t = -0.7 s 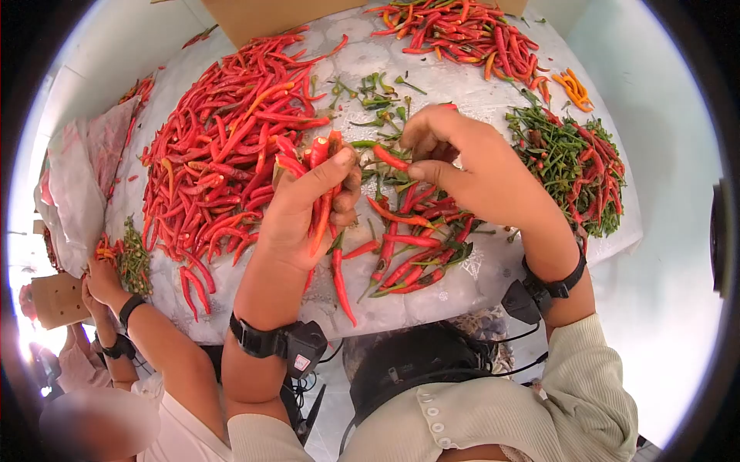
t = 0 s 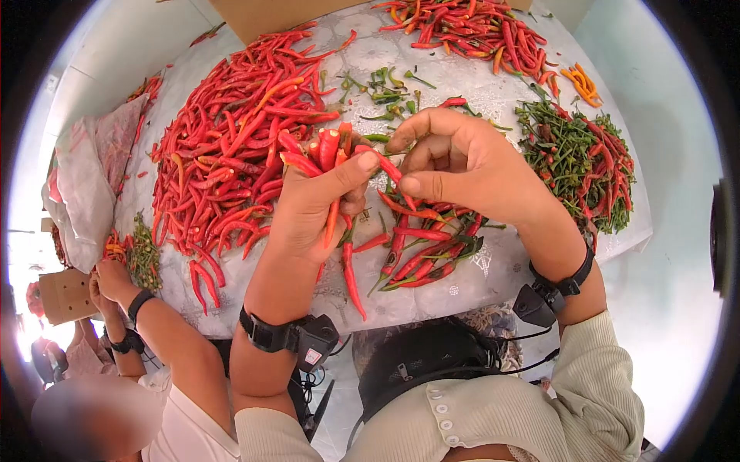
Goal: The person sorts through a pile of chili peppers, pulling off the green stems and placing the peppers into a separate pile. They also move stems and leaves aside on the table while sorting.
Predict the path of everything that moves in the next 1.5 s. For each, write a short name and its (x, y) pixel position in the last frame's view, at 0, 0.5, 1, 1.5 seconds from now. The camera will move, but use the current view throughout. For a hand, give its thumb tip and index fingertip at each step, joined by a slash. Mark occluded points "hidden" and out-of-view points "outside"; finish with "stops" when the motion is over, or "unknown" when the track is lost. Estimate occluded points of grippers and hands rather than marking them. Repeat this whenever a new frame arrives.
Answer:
bunch of red chili peppers: (324, 167) (309, 164) (308, 160) (331, 172)
red chili pepper: (390, 169) (335, 158) hidden hidden
orange-red chili pepper: (408, 211) (408, 211) (391, 186) (395, 186)
left hand: (367, 153)/(359, 148) (323, 140)/(334, 136) (331, 139)/(340, 140) (378, 170)/(379, 162)
right hand: (405, 179)/(399, 151) (416, 200)/(425, 184) (419, 190)/(420, 178) (414, 153)/(408, 145)

